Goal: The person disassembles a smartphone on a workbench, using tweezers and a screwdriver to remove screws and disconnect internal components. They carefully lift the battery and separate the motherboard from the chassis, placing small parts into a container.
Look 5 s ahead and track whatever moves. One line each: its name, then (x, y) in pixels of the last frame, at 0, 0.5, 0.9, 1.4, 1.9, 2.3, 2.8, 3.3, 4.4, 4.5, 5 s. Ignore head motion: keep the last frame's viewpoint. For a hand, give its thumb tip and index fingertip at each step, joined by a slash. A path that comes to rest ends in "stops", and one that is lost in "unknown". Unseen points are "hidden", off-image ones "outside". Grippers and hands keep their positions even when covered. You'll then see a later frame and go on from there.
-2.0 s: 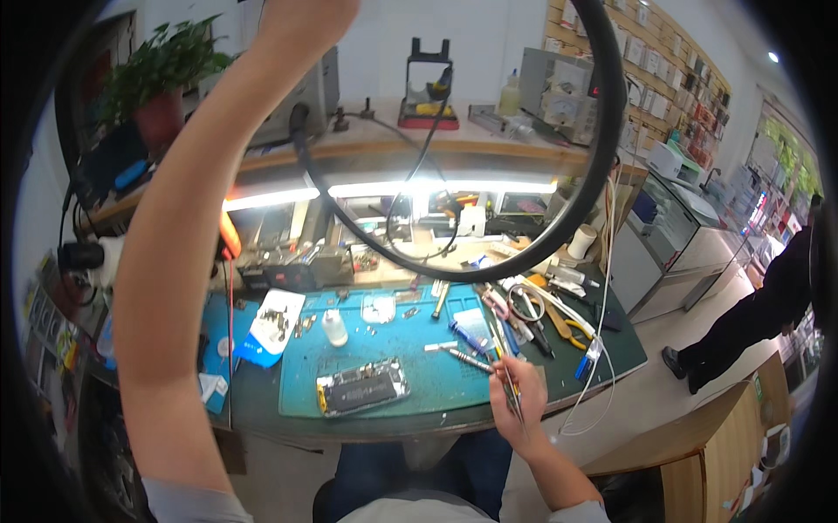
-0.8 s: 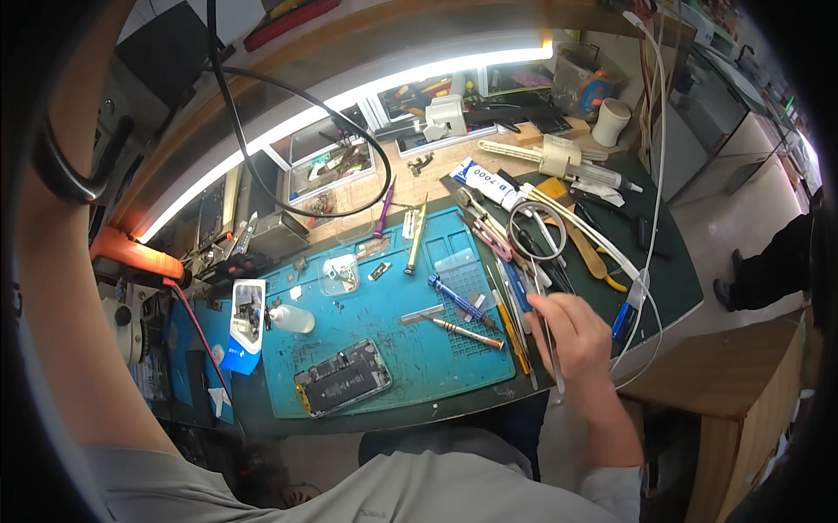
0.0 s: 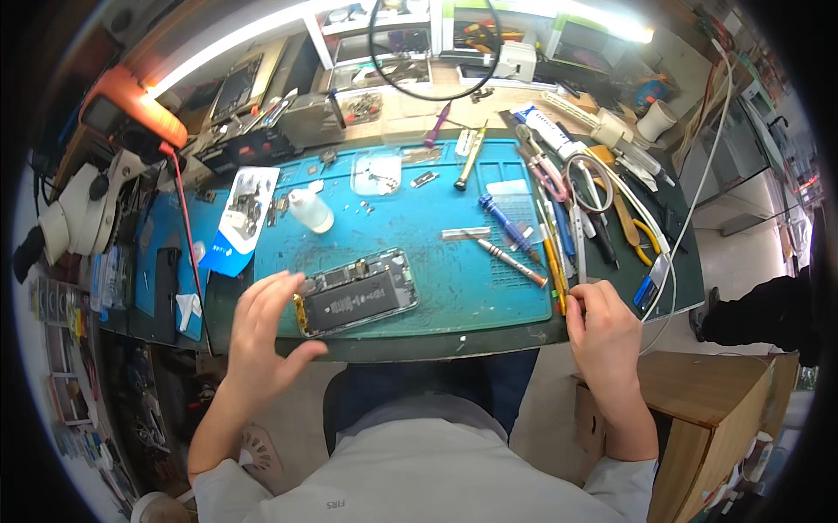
metal tweezers with yellow label: (580, 281) (624, 266) (532, 299) (520, 296) (459, 294) (451, 286) (476, 288) (447, 291) (444, 294) stops
opened smartphone with black battery: (355, 293) (351, 289) (369, 295) (382, 296) (389, 296) (387, 298) (389, 298) (386, 298) (381, 298) stops
left hand: (331, 350)/(296, 277) (333, 308)/(342, 259) (356, 287)/(368, 270) (366, 298)/(380, 272) (366, 295)/(377, 272) (368, 294)/(376, 271) stops
right hand: (569, 300)/(574, 298) (636, 275)/(640, 274) (515, 301)/(524, 283) (504, 327)/(483, 267) (484, 313)/(454, 282) (478, 291)/(466, 276) (487, 293)/(482, 280) (466, 296)/(464, 284) (467, 298)/(465, 287) (468, 299)/(467, 287) (469, 309)/(458, 286)

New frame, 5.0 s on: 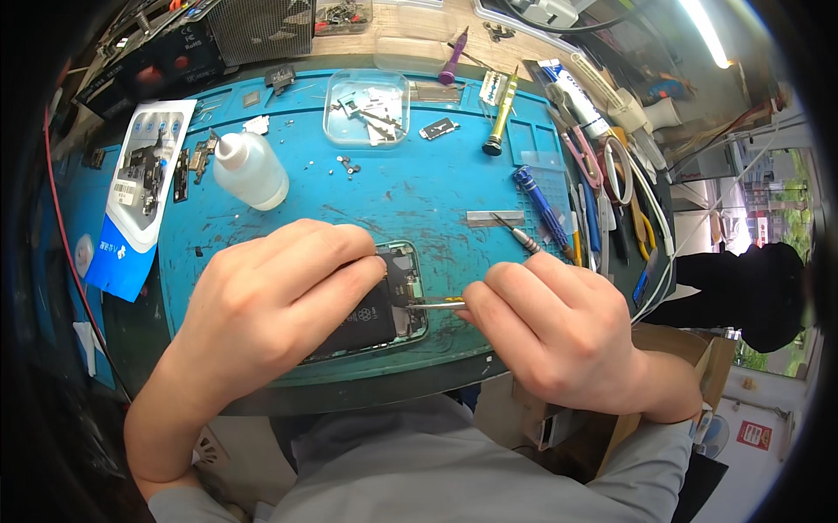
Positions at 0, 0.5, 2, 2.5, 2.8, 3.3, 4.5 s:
metal tweezers with yellow label: (453, 303) (454, 302) (472, 267) (491, 318) (466, 330) (428, 300) (418, 289)
right hand: (489, 317)/(486, 293) (493, 309)/(488, 295) (490, 281)/(487, 249) (463, 333)/(446, 303) (447, 320)/(438, 300) (452, 328)/(432, 295) (432, 316)/(431, 293)

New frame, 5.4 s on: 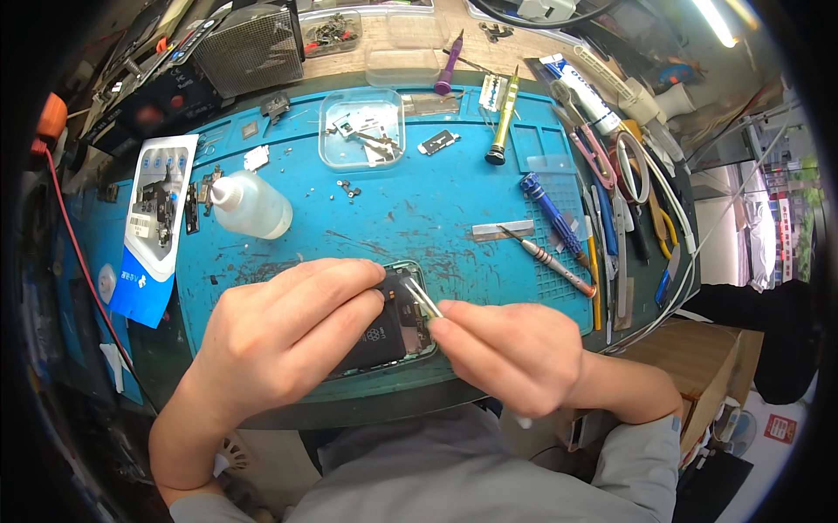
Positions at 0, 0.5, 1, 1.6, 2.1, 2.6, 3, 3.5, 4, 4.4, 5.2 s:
metal tweezers with yellow label: (436, 311) (561, 312) (539, 292) (529, 308) (534, 297) (534, 303) (535, 297) (545, 323) (543, 338) (541, 365) (557, 363)
opened smartphone with black battery: (375, 332) (389, 334) (392, 334) (391, 333) (389, 335) (389, 334) (390, 333) (390, 332) (391, 332) (383, 334) (358, 322)
left hand: (352, 331)/(368, 296) (354, 323)/(372, 295) (357, 326)/(369, 298) (354, 330)/(369, 302) (352, 333)/(367, 305) (354, 331)/(369, 306) (352, 332)/(364, 307) (354, 332)/(369, 301) (353, 330)/(376, 296) (355, 329)/(380, 297) (352, 374)/(358, 251)
right hand: (463, 334)/(448, 313) (511, 331)/(503, 295) (481, 312)/(468, 292) (468, 323)/(459, 301) (481, 316)/(464, 293) (478, 320)/(464, 291) (483, 316)/(466, 292) (486, 338)/(472, 306) (488, 360)/(479, 324) (484, 379)/(477, 347) (525, 346)/(535, 335)

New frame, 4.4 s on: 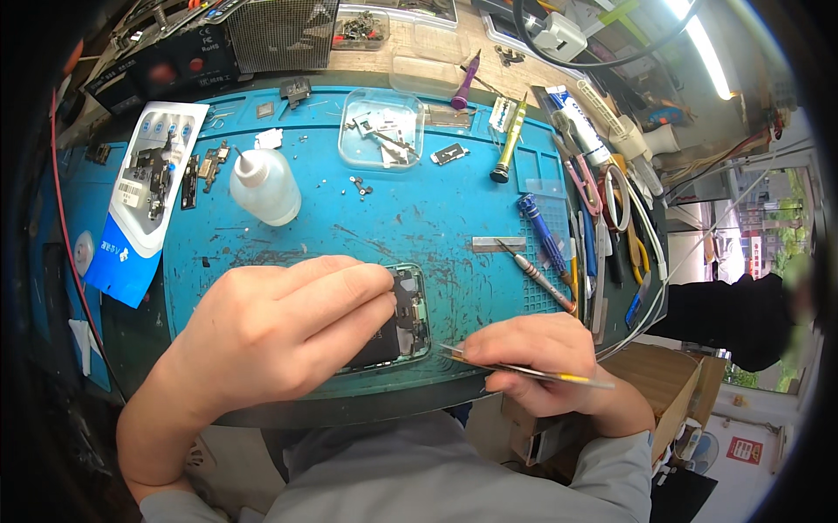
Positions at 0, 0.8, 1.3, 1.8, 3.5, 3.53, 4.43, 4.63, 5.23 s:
metal tweezers with yellow label: (528, 370) (540, 370) (522, 355) (495, 328) (445, 304) stops
opened smartphone with black battery: (380, 333) (354, 320) (371, 314) (379, 328) (385, 329) stops
left hand: (350, 327)/(380, 297) (339, 373)/(367, 249) (405, 312)/(341, 192) (342, 299)/(359, 277) (339, 309)/(361, 284) (339, 309)/(361, 284) (343, 310)/(361, 288) stops
right hand: (472, 382)/(468, 351) (509, 354)/(523, 342) (490, 340)/(513, 321) (463, 310)/(471, 284) (457, 344)/(449, 305) (456, 344)/(449, 304) (451, 341)/(446, 301) (451, 342)/(444, 300) (448, 338)/(440, 296)

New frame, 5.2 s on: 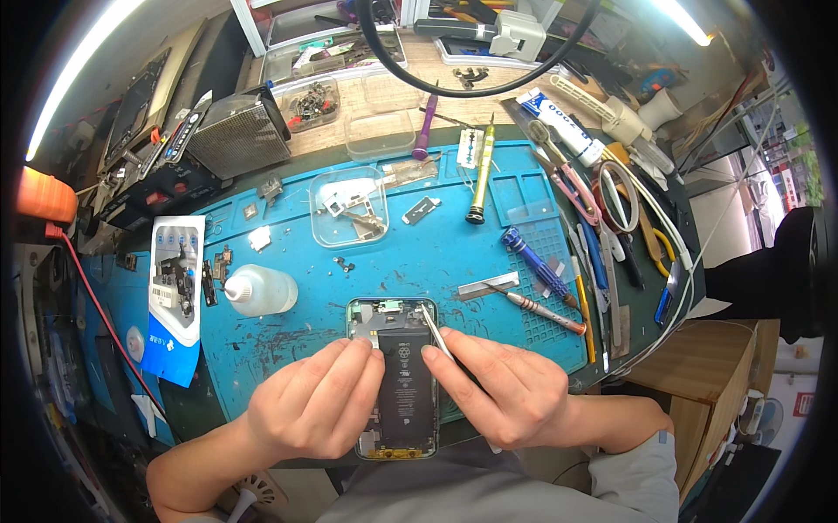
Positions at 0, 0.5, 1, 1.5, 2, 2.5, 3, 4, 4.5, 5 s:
metal tweezers with yellow label: (446, 350) (447, 350) (445, 350) (446, 339) (447, 336) (513, 367) (563, 358) (541, 390) (536, 388) (525, 396)
opened smartphone with black battery: (395, 379) (395, 379) (396, 379) (396, 379) (395, 379) (398, 382) (385, 362) (401, 390) (408, 386) (409, 387)
left hand: (359, 369)/(368, 351) (360, 367)/(368, 352) (360, 368)/(369, 352) (360, 369)/(368, 352) (358, 368)/(368, 349) (393, 387)/(329, 305) (380, 395)/(361, 297) (375, 386)/(396, 367) (377, 392)/(377, 377) (376, 392)/(377, 379)
right hand: (458, 378)/(439, 344) (459, 379)/(441, 343) (456, 377)/(437, 342) (465, 375)/(442, 338) (461, 366)/(444, 336) (483, 349)/(475, 333) (539, 342)/(532, 326) (491, 411)/(490, 382) (482, 406)/(478, 379) (474, 401)/(467, 380)

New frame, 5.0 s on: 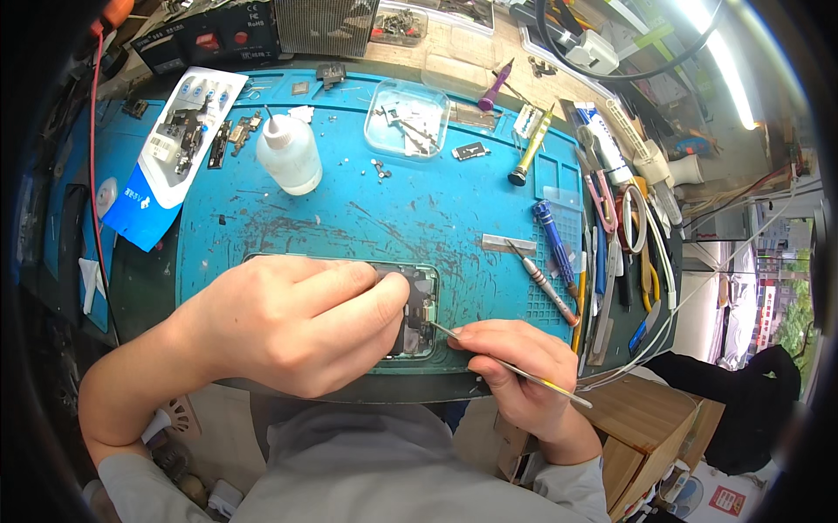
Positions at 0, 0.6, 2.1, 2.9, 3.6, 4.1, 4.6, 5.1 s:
metal tweezers with yellow label: (513, 367) hidden (500, 402) (501, 400) (499, 404) (523, 378) (535, 348) (537, 343)
opened smartphone with black battery: (399, 324) (399, 322) (408, 322) (408, 322) (406, 321) (339, 308) stops
small black phone flex component: (418, 297) (416, 296) (422, 298) (422, 299) (422, 298) (420, 291) outside hidden
left hand: (359, 321)/(368, 305) (347, 330)/(376, 302) (361, 310)/(390, 290) (366, 310)/(394, 292) (365, 308)/(384, 291) (350, 289)/(381, 272) (454, 29)/outside (105, 79)/(126, 79)

